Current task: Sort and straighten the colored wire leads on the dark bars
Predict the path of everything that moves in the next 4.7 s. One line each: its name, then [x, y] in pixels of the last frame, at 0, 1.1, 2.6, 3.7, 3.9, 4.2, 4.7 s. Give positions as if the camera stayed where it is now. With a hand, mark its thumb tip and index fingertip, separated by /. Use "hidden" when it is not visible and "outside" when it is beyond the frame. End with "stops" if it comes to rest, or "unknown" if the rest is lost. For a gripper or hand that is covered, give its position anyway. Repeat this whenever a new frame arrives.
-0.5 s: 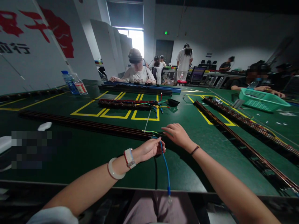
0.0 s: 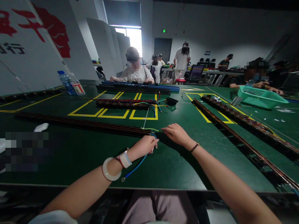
left hand: [160, 140]/[157, 148] [158, 137]/[162, 139] [158, 136]/[161, 140] [160, 139]/[154, 146] [162, 144]/[156, 151] [164, 139]/[161, 152] [158, 136]/[162, 138]
right hand: [165, 133]/[162, 131] [162, 136]/[161, 139] [165, 133]/[159, 132] [163, 133]/[161, 130] [157, 145]/[157, 130] [162, 138]/[161, 135] [162, 138]/[161, 139]

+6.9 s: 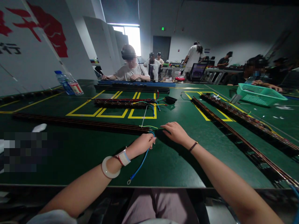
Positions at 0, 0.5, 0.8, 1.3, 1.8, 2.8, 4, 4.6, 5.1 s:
left hand: [157, 138]/[155, 144] [162, 140]/[157, 150] [162, 138]/[160, 149] [155, 133]/[160, 135] [156, 134]/[159, 137] [157, 136]/[160, 139] [162, 147]/[156, 153] [156, 133]/[160, 136] [156, 134]/[160, 136]
right hand: [164, 131]/[161, 128] [157, 140]/[157, 126] [160, 134]/[161, 132] [161, 137]/[156, 138] [159, 139]/[160, 134] [163, 130]/[160, 126] [157, 139]/[159, 128] [160, 136]/[159, 137] [158, 142]/[157, 136]

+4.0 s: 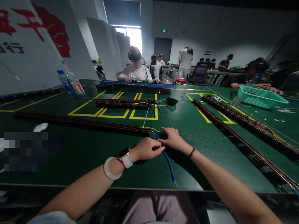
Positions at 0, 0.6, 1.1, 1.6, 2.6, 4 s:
left hand: [164, 149]/[157, 155] [158, 134]/[162, 138] [158, 135]/[162, 138] [158, 136]/[162, 140] [161, 138]/[159, 142] [159, 135]/[162, 138]
right hand: [158, 140]/[160, 129] [162, 137]/[161, 138] [159, 144]/[159, 137] [166, 132]/[161, 131] [170, 127]/[166, 125] [161, 136]/[158, 136]

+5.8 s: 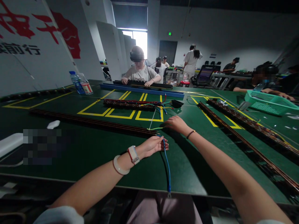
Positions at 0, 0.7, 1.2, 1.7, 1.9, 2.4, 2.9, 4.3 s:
dark bar with blue and yellow-green leads: [92, 123] [92, 123] [92, 123] [89, 121] [91, 119] [125, 117] [140, 115] [135, 108]
left hand: [163, 138]/[166, 142] [163, 142]/[159, 146] [144, 117]/[146, 125] [144, 119]/[146, 121] [144, 120]/[144, 120] [145, 121]/[144, 117] [147, 122]/[146, 116] [151, 124]/[150, 117]
right hand: [166, 127]/[165, 124] [177, 133]/[174, 130] [165, 134]/[166, 126] [150, 131]/[154, 128] [152, 124]/[156, 122] [184, 120]/[186, 118] [167, 120]/[170, 109] [160, 111]/[165, 103]

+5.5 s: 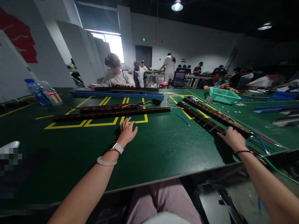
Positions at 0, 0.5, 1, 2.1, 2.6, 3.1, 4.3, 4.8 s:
dark bar with blue and green leads: [207, 123] [195, 120] [174, 113] hidden [101, 127] [105, 126] [98, 129] [98, 129]
left hand: [137, 127]/[136, 123] [138, 128]/[139, 124] [142, 130]/[144, 120] [136, 125]/[135, 117] [141, 128]/[141, 121] [143, 127]/[142, 127] [152, 136]/[154, 137] [152, 135]/[155, 139]

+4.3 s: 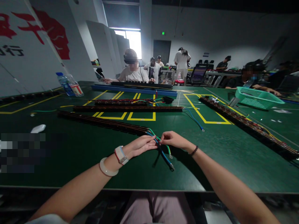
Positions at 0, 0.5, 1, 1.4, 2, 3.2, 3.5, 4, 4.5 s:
left hand: [156, 138]/[158, 140] [157, 137]/[159, 142] [155, 138]/[157, 142] [154, 137]/[156, 142] [154, 136]/[155, 143] [156, 138]/[150, 146] [155, 139]/[153, 144] [156, 137]/[158, 141] [155, 136]/[156, 142]
right hand: [160, 143]/[162, 143] [165, 141]/[163, 140] [163, 132]/[159, 130] [158, 126]/[157, 127] [166, 131]/[164, 127] [161, 134]/[159, 131] [162, 136]/[159, 136] [162, 140]/[160, 139] [162, 140]/[158, 138]

